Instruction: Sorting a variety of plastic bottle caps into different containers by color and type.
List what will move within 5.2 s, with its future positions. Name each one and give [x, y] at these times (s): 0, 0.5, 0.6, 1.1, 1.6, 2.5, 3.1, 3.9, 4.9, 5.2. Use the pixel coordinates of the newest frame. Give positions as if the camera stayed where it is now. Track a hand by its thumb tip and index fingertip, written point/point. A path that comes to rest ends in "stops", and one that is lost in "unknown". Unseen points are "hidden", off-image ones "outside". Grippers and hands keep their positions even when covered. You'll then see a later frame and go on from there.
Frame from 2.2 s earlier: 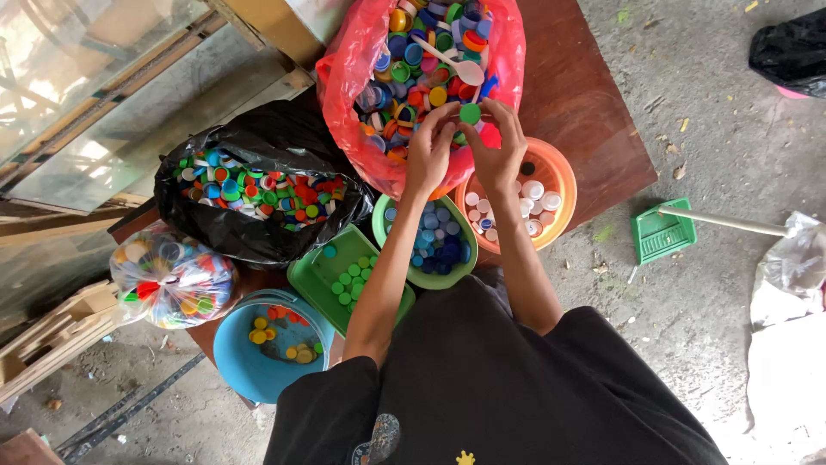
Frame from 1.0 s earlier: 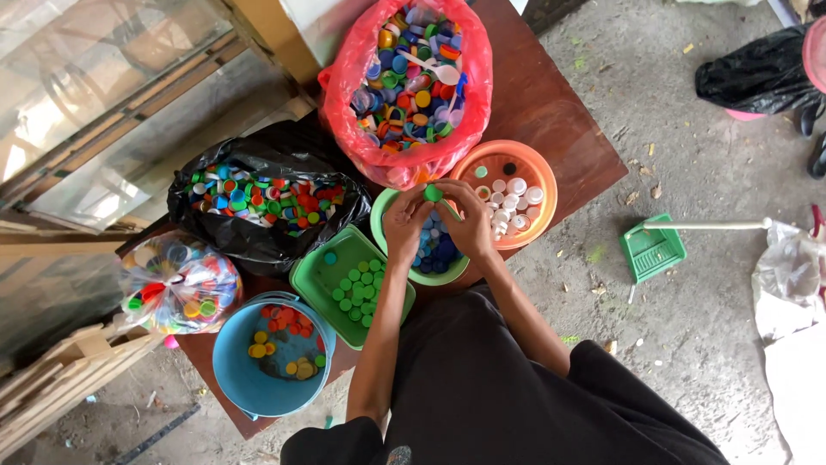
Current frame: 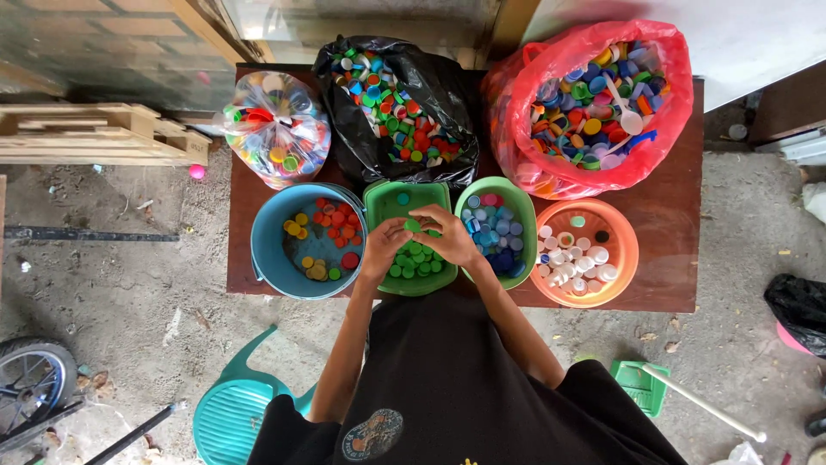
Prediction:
green bottle cap: [412, 226] [424, 218] [427, 217] [432, 214] hidden hidden hidden hidden hidden hidden
left hand: [409, 233]/[409, 220] [420, 226]/[419, 213] [421, 225]/[421, 211] [426, 222]/[425, 209] [401, 238]/[404, 230] [462, 213]/[468, 208] [518, 198]/[526, 183] [570, 208]/[577, 186] [614, 184]/[623, 176] [603, 186]/[612, 180]
right hand: [414, 236]/[409, 212] [426, 230]/[422, 205] [427, 230]/[425, 204] [434, 226]/[434, 201] [427, 241]/[427, 220] [483, 229]/[488, 216] [548, 218]/[557, 207] [607, 170]/[626, 158] [628, 189]/[671, 169] [615, 199]/[670, 183]

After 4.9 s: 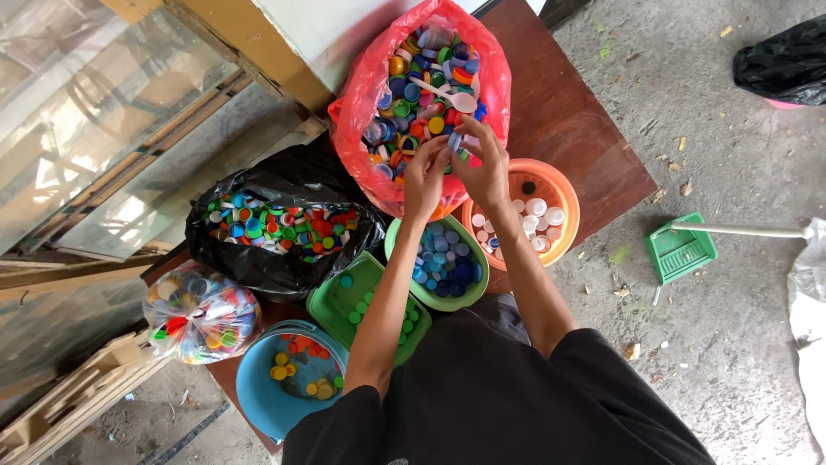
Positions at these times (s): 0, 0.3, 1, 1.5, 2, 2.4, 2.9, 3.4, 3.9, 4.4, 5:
light blue bottle cap: [454, 141] [444, 161] [423, 177] [420, 175] [423, 166] [429, 159] [433, 150] [438, 159] [430, 168] [418, 183] [418, 181]
left hand: [445, 150]/[448, 137] [431, 165]/[435, 153] [416, 187]/[408, 165] [412, 180]/[407, 161] [413, 169]/[417, 154] [416, 163]/[421, 150] [421, 161]/[418, 149] [417, 155]/[419, 141] [423, 172]/[421, 158] [408, 195]/[408, 178] [413, 194]/[408, 173]
right hand: [451, 151]/[461, 116] [442, 173]/[460, 137] [424, 190]/[421, 164] [422, 191]/[421, 166] [425, 180]/[425, 152] [428, 172]/[427, 145] [431, 165]/[432, 140] [433, 169]/[440, 144] [430, 180]/[435, 155] [418, 198]/[425, 171] [425, 192]/[424, 169]

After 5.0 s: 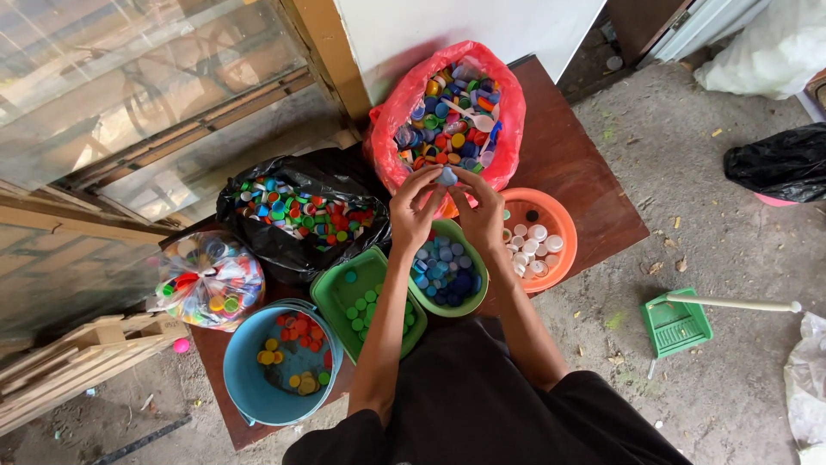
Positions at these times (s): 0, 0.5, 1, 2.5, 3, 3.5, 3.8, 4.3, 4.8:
light blue bottle cap: [447, 177] [432, 225] [431, 260] hidden hidden hidden hidden hidden hidden
dark blue bottle cap: hidden hidden hidden hidden hidden [459, 152] [457, 152] [463, 172] [451, 194]
left hand: [441, 188]/[439, 168] [425, 234]/[425, 223] [437, 274]/[429, 256] [450, 178]/[445, 151] [457, 163]/[457, 145] [456, 166]/[450, 150] [452, 171]/[447, 150] [458, 181]/[459, 163] [443, 198]/[446, 185]
right hand: [452, 189]/[454, 167] [435, 234]/[431, 213] [431, 267]/[431, 252] [452, 158]/[458, 132] [458, 163]/[461, 148] [456, 162]/[460, 142] [456, 165]/[464, 143] [460, 182]/[467, 160] [456, 200]/[455, 194]

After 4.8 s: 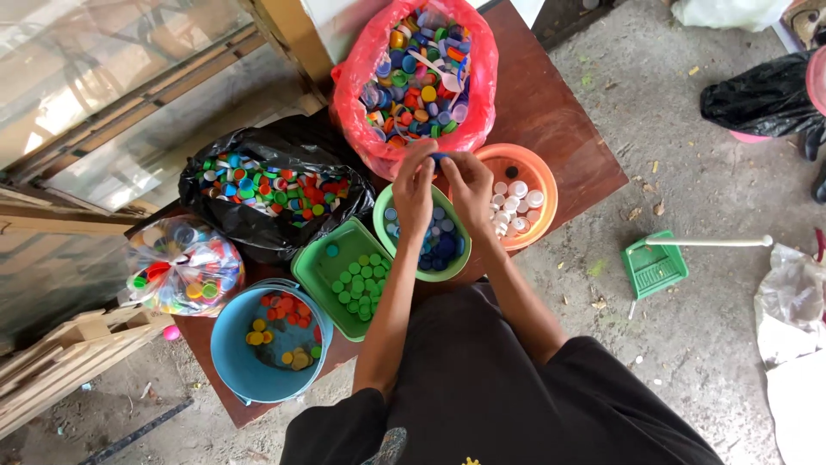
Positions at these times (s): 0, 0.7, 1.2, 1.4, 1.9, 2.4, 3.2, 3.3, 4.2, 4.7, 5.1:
dark blue bottle cap: [438, 156] [435, 190] [428, 206] [427, 212] [419, 212] [419, 212] [432, 247] [436, 249] hidden hidden hidden
left hand: [429, 161]/[432, 146] [426, 191]/[426, 183] [429, 217]/[426, 199] [437, 225]/[427, 200] [425, 233]/[415, 211] [418, 226]/[417, 210] [426, 256]/[419, 232] [425, 256]/[419, 234] [405, 135]/[404, 121] [404, 117]/[403, 96] [410, 113]/[411, 104]
right hand: [443, 163]/[441, 156] [436, 195]/[427, 182] [437, 200]/[432, 199] [434, 206]/[428, 206] [415, 223]/[417, 203] [424, 219]/[421, 205] [434, 256]/[433, 245] [433, 257]/[432, 245] [417, 116]/[415, 97] [411, 117]/[412, 100] [412, 119]/[417, 106]

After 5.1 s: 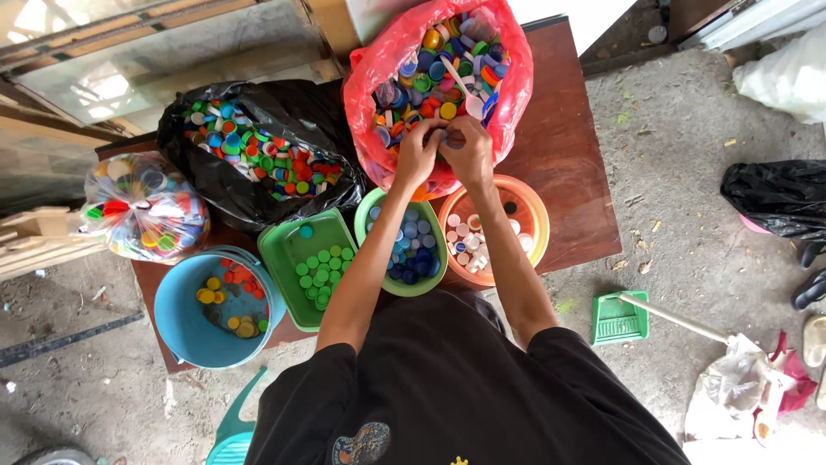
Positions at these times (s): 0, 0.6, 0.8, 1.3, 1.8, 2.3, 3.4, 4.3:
light blue bottle cap: [443, 134] [445, 135] [450, 137] [447, 132] [478, 140] [478, 180] [444, 209] hidden
left hand: [440, 129]/[443, 120] [442, 130]/[446, 120] [442, 130]/[447, 120] [440, 127]/[445, 118] [450, 141]/[449, 124] [477, 195]/[479, 169] [438, 219]/[438, 199] [415, 226]/[408, 206]
right hand: [439, 137]/[448, 125] [440, 141]/[451, 125] [444, 141]/[455, 127] [449, 142]/[459, 130] [476, 147]/[485, 134] [486, 187]/[485, 172] [442, 214]/[447, 199] [412, 212]/[417, 209]

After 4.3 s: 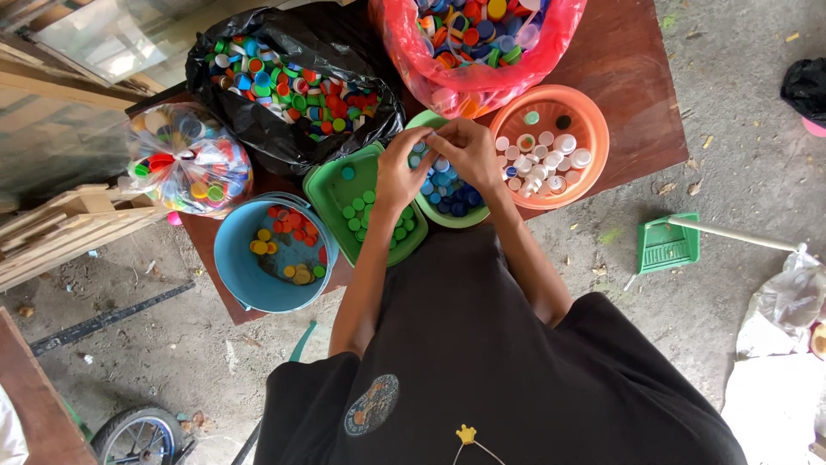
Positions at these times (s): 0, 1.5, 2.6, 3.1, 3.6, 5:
dark blue bottle cap: hidden hidden [496, 63] [441, 126] [393, 175] [419, 156]
left hand: [436, 152]/[428, 128] [460, 168]/[457, 141] [484, 73]/[484, 50] [439, 131]/[439, 118] [402, 183]/[388, 166] [415, 162]/[409, 149]
right hand: [432, 138]/[436, 135] [466, 141]/[468, 120] [488, 75]/[505, 53] [443, 138]/[450, 121] [399, 187]/[389, 163] [419, 168]/[420, 143]

